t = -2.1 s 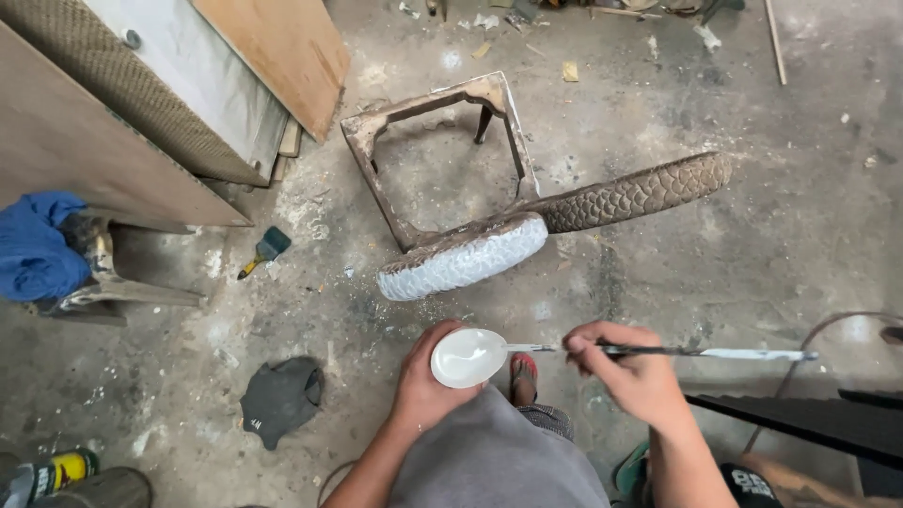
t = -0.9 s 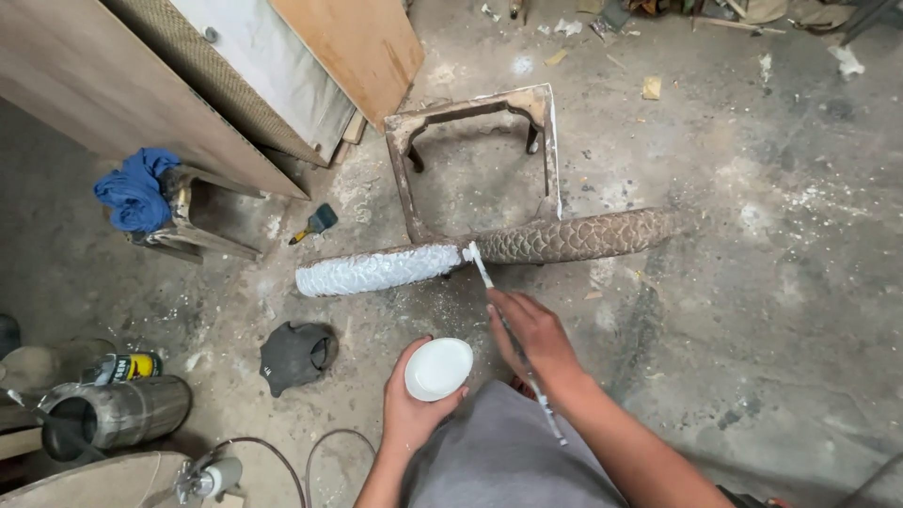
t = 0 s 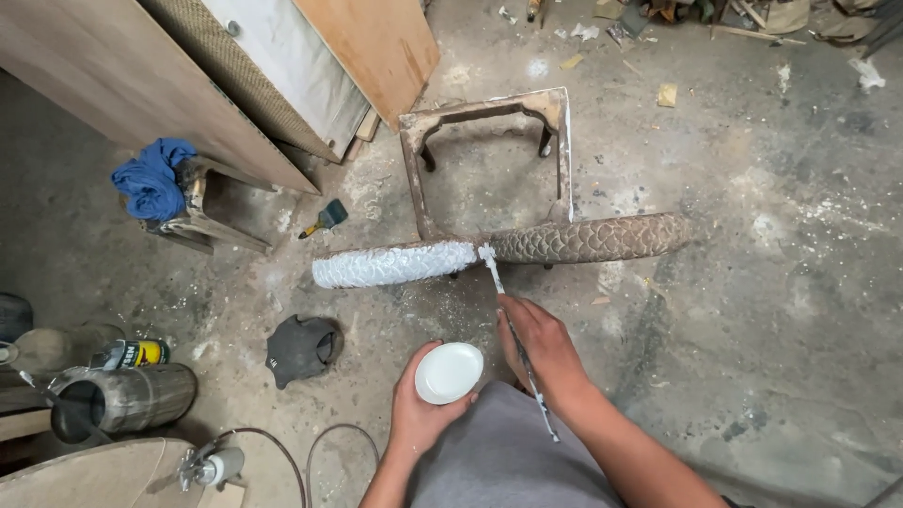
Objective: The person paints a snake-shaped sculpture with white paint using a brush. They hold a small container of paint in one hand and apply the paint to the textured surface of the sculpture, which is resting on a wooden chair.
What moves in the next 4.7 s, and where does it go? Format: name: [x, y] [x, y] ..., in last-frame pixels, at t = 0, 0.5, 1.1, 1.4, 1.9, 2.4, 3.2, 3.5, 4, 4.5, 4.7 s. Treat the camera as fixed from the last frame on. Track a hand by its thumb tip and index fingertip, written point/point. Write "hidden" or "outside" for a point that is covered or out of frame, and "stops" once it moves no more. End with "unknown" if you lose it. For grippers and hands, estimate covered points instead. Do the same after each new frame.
small cup of white paint: [449, 373] [448, 374] [443, 371] [443, 372] [448, 371] [453, 373] [467, 378] [471, 379] [470, 381] [468, 389] [462, 396]
long thin paintbrush: [518, 343] [535, 305] [577, 312] [596, 304] [597, 314] [575, 339] [570, 354] [577, 311] [583, 327] [581, 335] [576, 330]
left hand: [474, 395]/[439, 345] [471, 397]/[440, 345] [464, 397]/[435, 344] [464, 397]/[435, 344] [468, 396]/[438, 343] [476, 397]/[443, 344] [489, 402]/[457, 349] [494, 403]/[460, 351] [494, 407]/[461, 355] [491, 413]/[457, 361] [485, 422]/[453, 367]
right hand: [501, 319]/[496, 299] [505, 272]/[498, 272] [530, 280]/[521, 276] [547, 275]/[531, 272] [553, 286]/[538, 278] [532, 311]/[521, 302] [533, 332]/[508, 323] [537, 290]/[516, 287] [545, 306]/[530, 300] stops

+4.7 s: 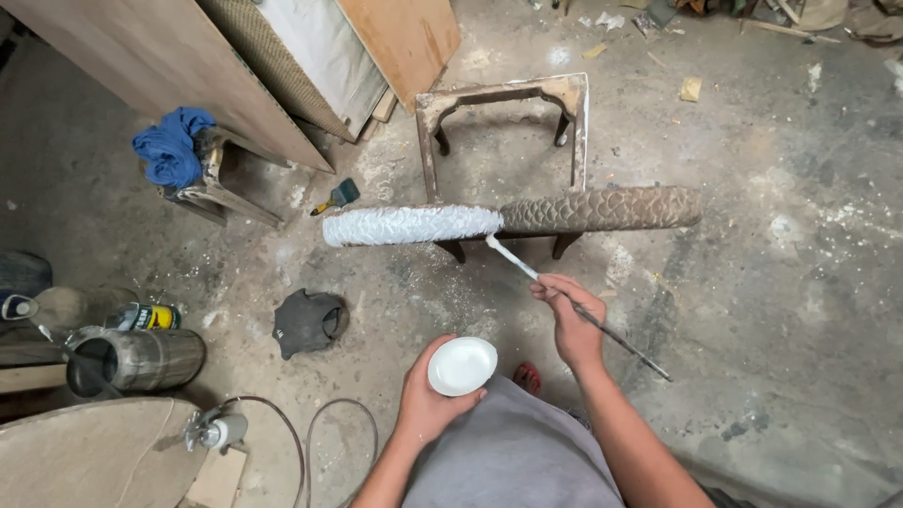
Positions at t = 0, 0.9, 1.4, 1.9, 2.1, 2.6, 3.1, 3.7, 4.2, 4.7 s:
small cup of white paint: [461, 367] [381, 381] [380, 382] [390, 388] [394, 391] [363, 370] [345, 341] [340, 350] stops
long thin paintbrush: [578, 308] [543, 332] [538, 330] [555, 438] [468, 435] [507, 406] [526, 332] stops
left hand: [483, 393]/[454, 339] [395, 412]/[382, 353] [394, 413]/[383, 356] [398, 420]/[393, 355] [398, 420]/[397, 359] [370, 407]/[364, 338] [360, 380]/[347, 312] [354, 380]/[343, 324] stops
right hand: [549, 289]/[538, 280] [524, 305]/[521, 291] [525, 306]/[523, 291] [473, 398]/[469, 402] [396, 404]/[404, 413] [461, 377]/[453, 387] [522, 309]/[516, 294] stops

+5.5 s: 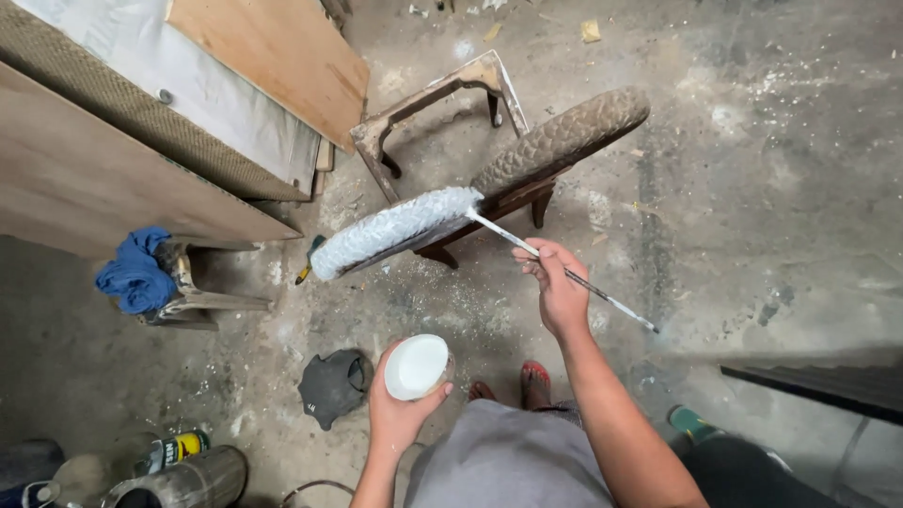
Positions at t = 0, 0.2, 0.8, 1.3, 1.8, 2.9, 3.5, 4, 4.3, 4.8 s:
small cup of white paint: [418, 368] [429, 367] [435, 366] [435, 368] [436, 373] [371, 392] [340, 403] [330, 406] [335, 403] [339, 403]
long thin paintbrush: [562, 270] [557, 271] [531, 299] [527, 303] [526, 303] [495, 322] [463, 334] [467, 325] [484, 331] [497, 323]
left hand: [447, 386]/[407, 344] [460, 384]/[418, 344] [468, 380]/[425, 345] [468, 382]/[422, 346] [468, 386]/[424, 350] [396, 414]/[363, 370] [361, 428]/[336, 378] [351, 431]/[325, 382] [354, 428]/[329, 380] [358, 427]/[335, 379]
right hand: [543, 248]/[524, 243] [533, 251]/[518, 247] [510, 287]/[500, 263] [508, 296]/[497, 272] [503, 296]/[490, 276] [473, 307]/[474, 278] [449, 320]/[446, 296] [457, 316]/[457, 289] [470, 312]/[471, 286] [481, 302]/[477, 278]

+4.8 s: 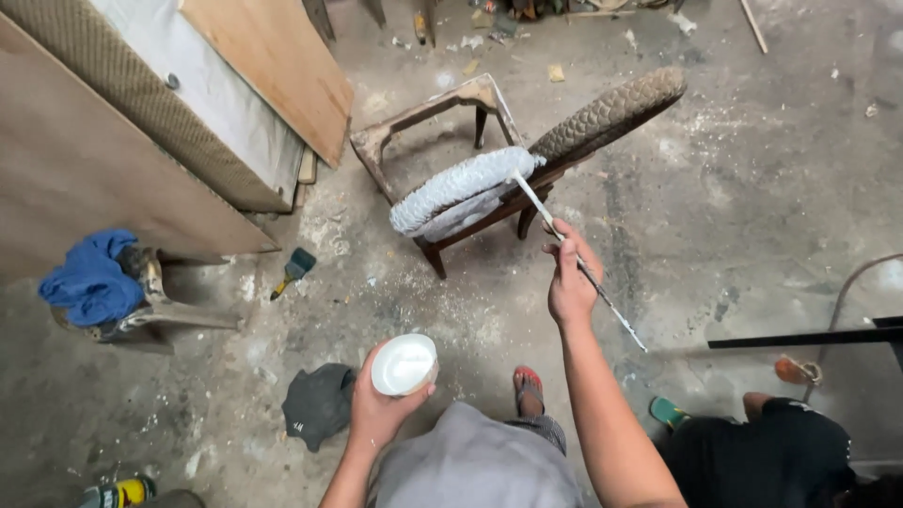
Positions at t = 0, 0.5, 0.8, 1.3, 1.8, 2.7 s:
long thin paintbrush: [580, 262] [574, 267] [574, 261] [571, 261] [574, 252] [557, 259]

